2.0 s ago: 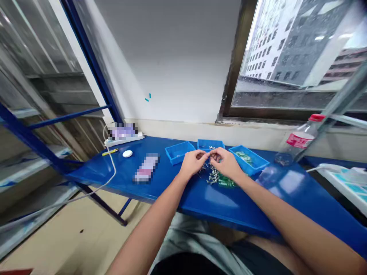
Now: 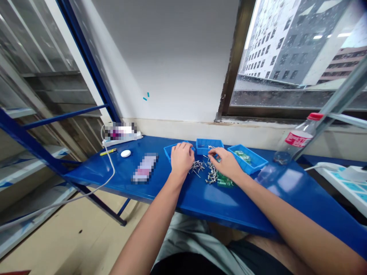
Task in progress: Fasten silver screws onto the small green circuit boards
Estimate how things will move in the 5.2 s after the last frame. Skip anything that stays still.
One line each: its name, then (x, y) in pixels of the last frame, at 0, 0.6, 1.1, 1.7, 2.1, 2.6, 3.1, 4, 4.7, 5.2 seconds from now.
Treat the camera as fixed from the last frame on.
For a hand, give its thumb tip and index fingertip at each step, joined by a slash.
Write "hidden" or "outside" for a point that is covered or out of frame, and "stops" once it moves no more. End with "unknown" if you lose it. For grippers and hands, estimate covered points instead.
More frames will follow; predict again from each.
left hand: (191, 150)/(195, 148) (200, 154)/(204, 153) (204, 155)/(207, 153) (204, 155)/(206, 154) (203, 154)/(206, 151) (206, 156)/(206, 153) (206, 157)/(205, 148) (207, 154)/(209, 154) (207, 157)/(202, 151) (205, 151)/(205, 147)
right hand: (210, 156)/(208, 155) (209, 165)/(205, 167) (211, 159)/(208, 157) (209, 165)/(204, 166) (211, 158)/(206, 156) (208, 158)/(206, 151) (209, 157)/(206, 154) (210, 156)/(209, 156) (210, 155)/(207, 155) (211, 157)/(208, 151)

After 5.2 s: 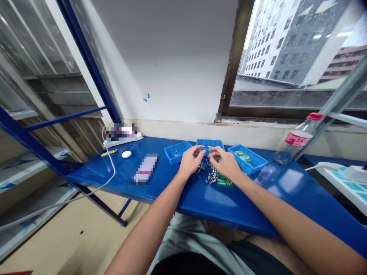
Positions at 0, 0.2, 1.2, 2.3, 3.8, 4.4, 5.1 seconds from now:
left hand: (205, 152)/(205, 148) (210, 155)/(210, 153) (207, 153)/(201, 147) (201, 164)/(207, 162) (207, 160)/(207, 146) (209, 155)/(205, 145) (212, 167)/(212, 161)
right hand: (211, 157)/(208, 151) (211, 157)/(210, 155) (208, 156)/(207, 158) (212, 150)/(213, 158) (209, 157)/(208, 158) (208, 158)/(208, 160) (211, 148)/(212, 155)

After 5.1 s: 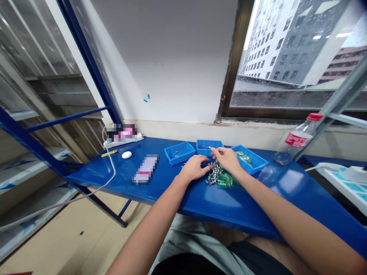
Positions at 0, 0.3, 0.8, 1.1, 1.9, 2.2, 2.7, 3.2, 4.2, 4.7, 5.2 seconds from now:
silver screw: (211, 149) (211, 150) (206, 156) (208, 154) (207, 155) (209, 155) (207, 157) (208, 159) (211, 149) stops
left hand: (212, 167)/(212, 161) (205, 165)/(210, 163) (205, 157)/(206, 152) (207, 154)/(205, 151) (206, 155)/(203, 149) (210, 157)/(205, 150) (208, 158)/(207, 153) (207, 162)/(209, 150) (208, 156)/(207, 150) (208, 167)/(213, 163) (202, 160)/(210, 157)
right hand: (212, 148)/(212, 156) (211, 151)/(211, 158) (210, 158)/(207, 157) (209, 158)/(209, 154) (209, 159)/(207, 154) (211, 160)/(206, 150) (209, 160)/(206, 157) (211, 160)/(211, 160) (212, 150)/(211, 153) (213, 147)/(212, 155) (212, 150)/(211, 156)

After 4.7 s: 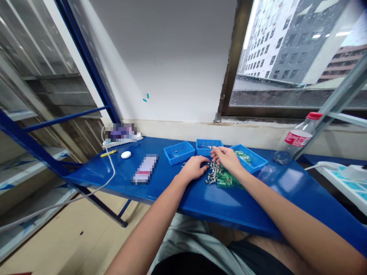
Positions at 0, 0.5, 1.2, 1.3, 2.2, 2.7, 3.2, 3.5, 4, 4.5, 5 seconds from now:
silver screw: (211, 148) (211, 149) (207, 156) (207, 156) (206, 155) (208, 158) (207, 155) (210, 150) (211, 148) (211, 150) (209, 154)
left hand: (208, 167)/(212, 162) (202, 160)/(210, 156) (205, 154)/(209, 147) (207, 154)/(210, 147) (205, 156)/(204, 148) (207, 162)/(208, 151) (207, 153)/(202, 145) (208, 156)/(208, 153) (208, 167)/(212, 163) (206, 159)/(209, 156) (209, 156)/(206, 146)
right hand: (213, 146)/(211, 154) (211, 150)/(211, 156) (206, 159)/(208, 157) (206, 160)/(208, 157) (209, 157)/(207, 156) (210, 159)/(209, 159) (207, 159)/(207, 160) (211, 151)/(210, 153) (211, 148)/(211, 155) (212, 151)/(211, 154) (211, 158)/(208, 154)

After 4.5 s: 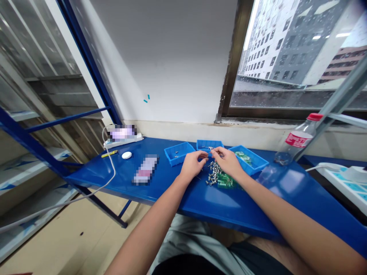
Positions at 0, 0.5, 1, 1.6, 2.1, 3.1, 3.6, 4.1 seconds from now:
left hand: (207, 160)/(209, 157) (209, 157)/(206, 147) (210, 158)/(211, 156) (207, 158)/(207, 150) (208, 158)/(208, 156) (207, 156)/(207, 154) (188, 150)/(191, 148) (201, 153)/(205, 152)
right hand: (212, 152)/(211, 155) (211, 158)/(209, 155) (212, 158)/(209, 157) (210, 160)/(207, 155) (210, 157)/(208, 156) (210, 158)/(208, 155) (203, 168)/(199, 164) (206, 168)/(204, 170)

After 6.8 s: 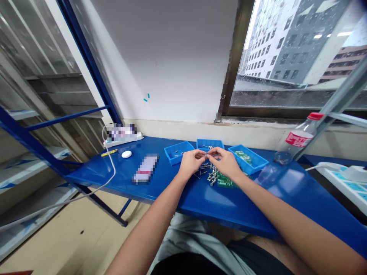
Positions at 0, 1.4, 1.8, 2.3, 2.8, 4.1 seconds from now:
silver screw: (206, 154) (207, 153) (207, 154) (206, 153) (211, 147) (209, 156)
right hand: (209, 156)/(208, 155) (210, 158)/(207, 156) (210, 157)/(207, 155) (209, 159)/(206, 154) (214, 150)/(213, 148) (215, 157)/(211, 156)

